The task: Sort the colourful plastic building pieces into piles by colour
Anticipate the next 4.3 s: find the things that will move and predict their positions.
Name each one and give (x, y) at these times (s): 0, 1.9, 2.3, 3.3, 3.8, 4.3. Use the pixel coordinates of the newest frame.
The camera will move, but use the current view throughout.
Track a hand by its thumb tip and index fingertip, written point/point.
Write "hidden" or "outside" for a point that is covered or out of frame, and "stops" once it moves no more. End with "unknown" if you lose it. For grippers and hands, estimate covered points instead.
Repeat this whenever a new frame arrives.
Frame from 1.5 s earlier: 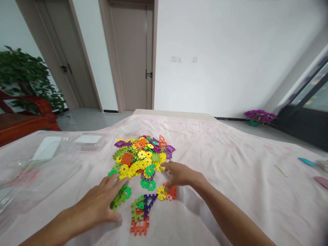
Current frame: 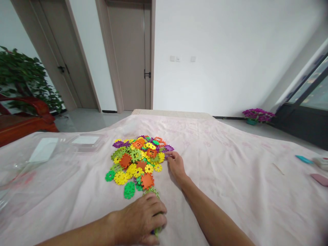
heap of colourful building pieces: (139, 163) (141, 166) (139, 169) (140, 173) (143, 172) (145, 174)
left hand: (159, 243)/(164, 227) (135, 168)/(136, 151) (144, 143)/(143, 139) (141, 146)/(142, 146) (140, 138)/(141, 139) (152, 143)/(153, 138)
right hand: (169, 158)/(165, 154) (152, 170)/(151, 153) (148, 152)/(150, 141) (166, 157)/(162, 155) (174, 152)/(170, 151) (173, 152)/(170, 151)

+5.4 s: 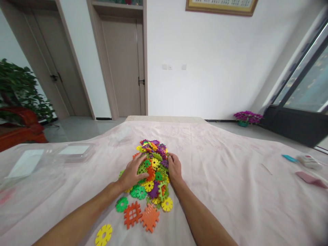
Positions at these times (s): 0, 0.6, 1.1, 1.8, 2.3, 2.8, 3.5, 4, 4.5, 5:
heap of colourful building pieces: (150, 174) (148, 176) (154, 171) (151, 170) (151, 170) (151, 170) (149, 165) (145, 158) (144, 164) (143, 165)
small clear plastic box: (122, 136) (122, 136) (122, 136) (122, 134) (111, 139) stops
yellow flower disc: (104, 235) (104, 235) (104, 235) (104, 235) (104, 235) (110, 228) (125, 194) hidden hidden hidden
left hand: (148, 176)/(146, 155) (130, 217)/(138, 178) (144, 170)/(146, 158) (123, 146)/(125, 142) (114, 150)/(115, 149) (117, 239)/(131, 194) (174, 223)/(180, 206) (158, 169)/(160, 165) (133, 159)/(130, 151) (132, 158)/(130, 151)
right hand: (170, 156)/(167, 154) (168, 156)/(165, 154) (170, 156)/(167, 153) (169, 155)/(166, 153) (168, 156)/(166, 153) (168, 156)/(166, 153) (171, 154)/(166, 153) (169, 155)/(164, 155) (163, 158)/(159, 155) (162, 142)/(162, 139)

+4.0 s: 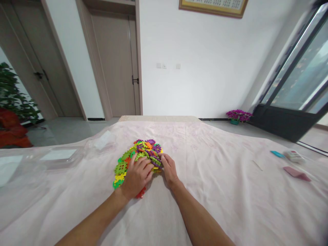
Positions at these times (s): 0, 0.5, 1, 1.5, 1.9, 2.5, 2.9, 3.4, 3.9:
heap of colourful building pieces: (138, 161) (137, 167) (136, 168) (135, 170) (138, 175) stops
purple square piece: hidden hidden hidden hidden hidden (150, 160) (152, 159) (172, 147) (175, 149)
left hand: (151, 171)/(154, 167) (126, 161)/(122, 154) (125, 160)/(122, 154) (121, 158)/(120, 153) (117, 157)/(117, 154) (120, 157)/(121, 157) (123, 158)/(123, 155) stops
right hand: (163, 156)/(157, 156) (157, 160)/(153, 157) (156, 143)/(157, 140) (143, 150)/(143, 152) (155, 154)/(155, 150) (154, 157)/(154, 159) (157, 156)/(156, 157) (173, 150)/(172, 147) (171, 156)/(172, 149)

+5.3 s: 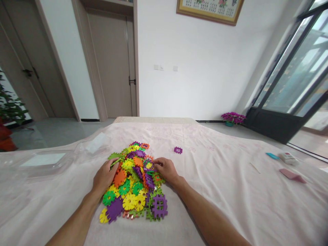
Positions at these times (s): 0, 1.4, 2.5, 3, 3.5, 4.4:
purple square frame piece: (149, 164) (177, 147) (177, 148) hidden hidden hidden
purple square piece: hidden hidden (164, 154) (178, 148) stops
green square frame piece: (158, 178) (158, 178) (158, 178) (158, 178) (158, 177) (194, 154)
right hand: (156, 165)/(151, 163) (173, 158)/(173, 153) (168, 155)/(168, 160) (172, 156)/(171, 153) (160, 176)/(157, 174) (198, 155)/(198, 152)

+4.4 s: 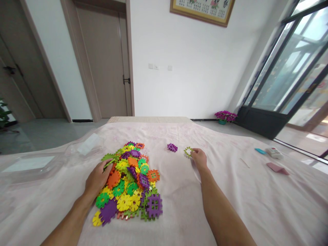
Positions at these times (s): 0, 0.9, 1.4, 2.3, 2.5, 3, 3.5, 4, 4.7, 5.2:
heap of colourful building pieces: (126, 181) (126, 181) (126, 181) (126, 181) (126, 181) (126, 181) (126, 181) (126, 181) (123, 174) (120, 177)
purple window piece: (144, 181) (144, 180) (148, 167) (171, 146) stops
purple square frame piece: hidden hidden hidden (132, 172) (132, 172) (132, 172) (133, 173) (158, 150) (167, 147) (168, 147)
left hand: (111, 162)/(112, 160) (111, 163)/(112, 160) (111, 163)/(112, 160) (111, 163)/(112, 160) (111, 163)/(112, 160) (111, 163)/(112, 160) (111, 163)/(112, 160) (112, 162)/(112, 159) (157, 209)/(164, 200) (144, 175)/(149, 166)
right hand: (192, 153)/(192, 150) (144, 194)/(139, 171) (148, 167)/(148, 170) (174, 152)/(172, 149) (161, 155)/(160, 154) (138, 179)/(137, 176) (138, 179)/(138, 179) (161, 150)/(162, 153) (165, 155)/(164, 153) (162, 160)/(158, 157)

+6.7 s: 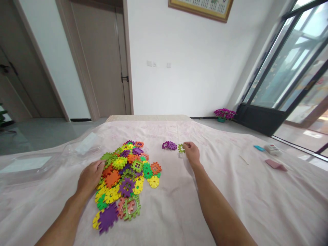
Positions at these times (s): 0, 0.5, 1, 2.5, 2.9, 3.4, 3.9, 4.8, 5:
green window piece: (181, 148) (185, 149) (191, 151) stops
orange window piece: (156, 167) (156, 167) (156, 167) (156, 167) (156, 167) (160, 159) (164, 156) stops
orange square frame piece: hidden hidden hidden (145, 157) (145, 157) (145, 157) (145, 157) (159, 153) (164, 152)
right hand: (184, 145)/(185, 144) (189, 154)/(186, 152) (148, 167)/(144, 157) (194, 147)/(194, 143) (157, 171)/(156, 162) (162, 157)/(162, 158) (161, 157)/(159, 154) (164, 149)/(161, 152) (167, 151)/(165, 151)

